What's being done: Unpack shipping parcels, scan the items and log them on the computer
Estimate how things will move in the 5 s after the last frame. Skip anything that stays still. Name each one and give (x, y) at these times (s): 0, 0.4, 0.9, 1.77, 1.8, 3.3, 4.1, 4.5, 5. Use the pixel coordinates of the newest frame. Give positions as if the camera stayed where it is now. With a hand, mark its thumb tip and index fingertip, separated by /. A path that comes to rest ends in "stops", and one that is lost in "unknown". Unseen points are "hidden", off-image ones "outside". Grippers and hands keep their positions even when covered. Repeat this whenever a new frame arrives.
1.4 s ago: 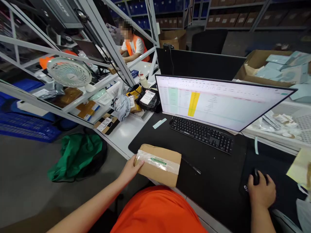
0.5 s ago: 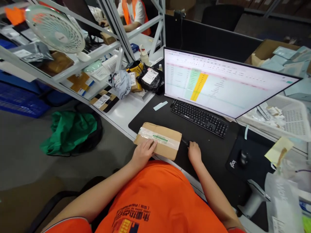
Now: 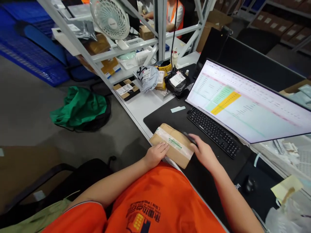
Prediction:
slim black utility knife: (190, 138) (162, 134) (199, 159) (192, 133) (193, 134) (162, 135) (207, 164) (196, 138) (202, 139)
left hand: (166, 153)/(170, 147) (165, 153)/(168, 150) (167, 151)/(172, 143) (168, 152)/(178, 146) (168, 152)/(178, 146) (166, 155)/(171, 154) (168, 155)/(175, 143) (164, 153)/(169, 148) (168, 161)/(168, 158)
right hand: (192, 144)/(190, 136) (172, 138)/(167, 135) (209, 166)/(203, 159) (185, 146)/(190, 139) (185, 146)/(190, 139) (170, 143)/(166, 134) (218, 173)/(210, 162) (190, 143)/(194, 137) (193, 142)/(194, 137)

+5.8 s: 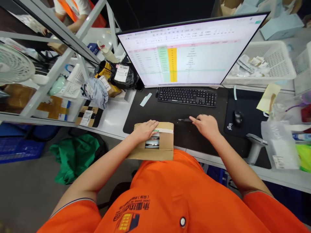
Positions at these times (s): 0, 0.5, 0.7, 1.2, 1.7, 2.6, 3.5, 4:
brown cardboard shipping box: (155, 139) (146, 122) (148, 122) (146, 123) (147, 123) (144, 129) (143, 132) (150, 131)
slim black utility knife: (186, 120) (196, 117) (169, 142) (176, 123) (183, 125) (194, 129) stops
pale blue product box: hidden (139, 126) (139, 126) (139, 126) (139, 126) (139, 126) (145, 135) (148, 133)
left hand: (156, 130)/(159, 122) (133, 123)/(127, 119) (134, 121)/(127, 121) (132, 125)/(127, 118) (134, 133)/(124, 131) (123, 116)/(121, 114) (143, 137)/(136, 123) (143, 139)/(150, 121)
right hand: (193, 123)/(189, 119) (198, 128)/(195, 119) (177, 143)/(172, 138) (180, 129)/(177, 124) (185, 132)/(182, 127) (161, 134)/(156, 126) (147, 127)/(153, 115) unknown

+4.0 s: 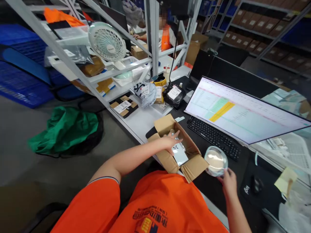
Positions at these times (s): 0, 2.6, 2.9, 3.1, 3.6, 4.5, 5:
brown cardboard shipping box: (179, 151) (174, 139) (178, 141) stops
pale blue product box: (178, 152) (148, 122) (148, 122) (148, 122) (148, 122) (148, 122) (147, 126)
small white-capped bottle: hidden hidden (168, 127) (164, 129) (225, 175) (221, 165) (221, 165)
bunch of white sachets: hidden hidden (175, 142) (199, 153) (234, 174) (228, 167) (228, 167)
left hand: (170, 156)/(182, 142) (173, 130)/(173, 131) (167, 129)/(166, 127) (168, 132)/(163, 128) (227, 182)/(228, 177) (213, 174)/(214, 171) (144, 132)/(136, 131)

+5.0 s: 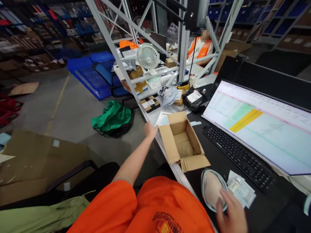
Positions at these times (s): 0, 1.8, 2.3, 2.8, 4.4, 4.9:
pale blue product box: (162, 120) hidden (245, 201) (201, 174) (197, 177) (191, 177)
grey handheld barcode scanner: outside outside outside outside (227, 229) outside
right hand: (219, 200)/(220, 189) (269, 226)/(248, 195) outside/(243, 214) outside outside unknown

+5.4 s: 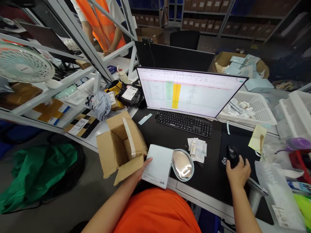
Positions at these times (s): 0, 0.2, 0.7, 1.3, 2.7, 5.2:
pale blue product box: (158, 166) (151, 153) stops
beige silicone pads: (183, 165) (183, 165) (183, 165) (183, 165) (183, 165) (214, 161)
left hand: (153, 157)/(155, 160) (146, 149)/(148, 151) (150, 158)/(143, 148) (164, 153)/(162, 145) (167, 136)/(166, 133) unknown
right hand: (228, 163)/(238, 157) (227, 156)/(234, 151) (229, 151)/(233, 147) (230, 152)/(233, 148) (206, 134)/(205, 131) (223, 161)/(219, 158)

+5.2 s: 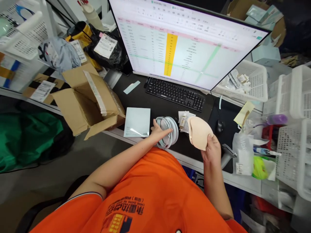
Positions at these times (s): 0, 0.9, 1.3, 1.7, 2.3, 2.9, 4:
beige silicone pads: (200, 133) (181, 132) (177, 133) (176, 138) (180, 123) (192, 138) (189, 145)
right hand: (209, 133)/(205, 131) (190, 137)/(194, 132) (174, 139)/(177, 128) (180, 137)/(175, 131) (186, 133)/(188, 122) (190, 141)/(192, 138) (189, 147)/(191, 145)

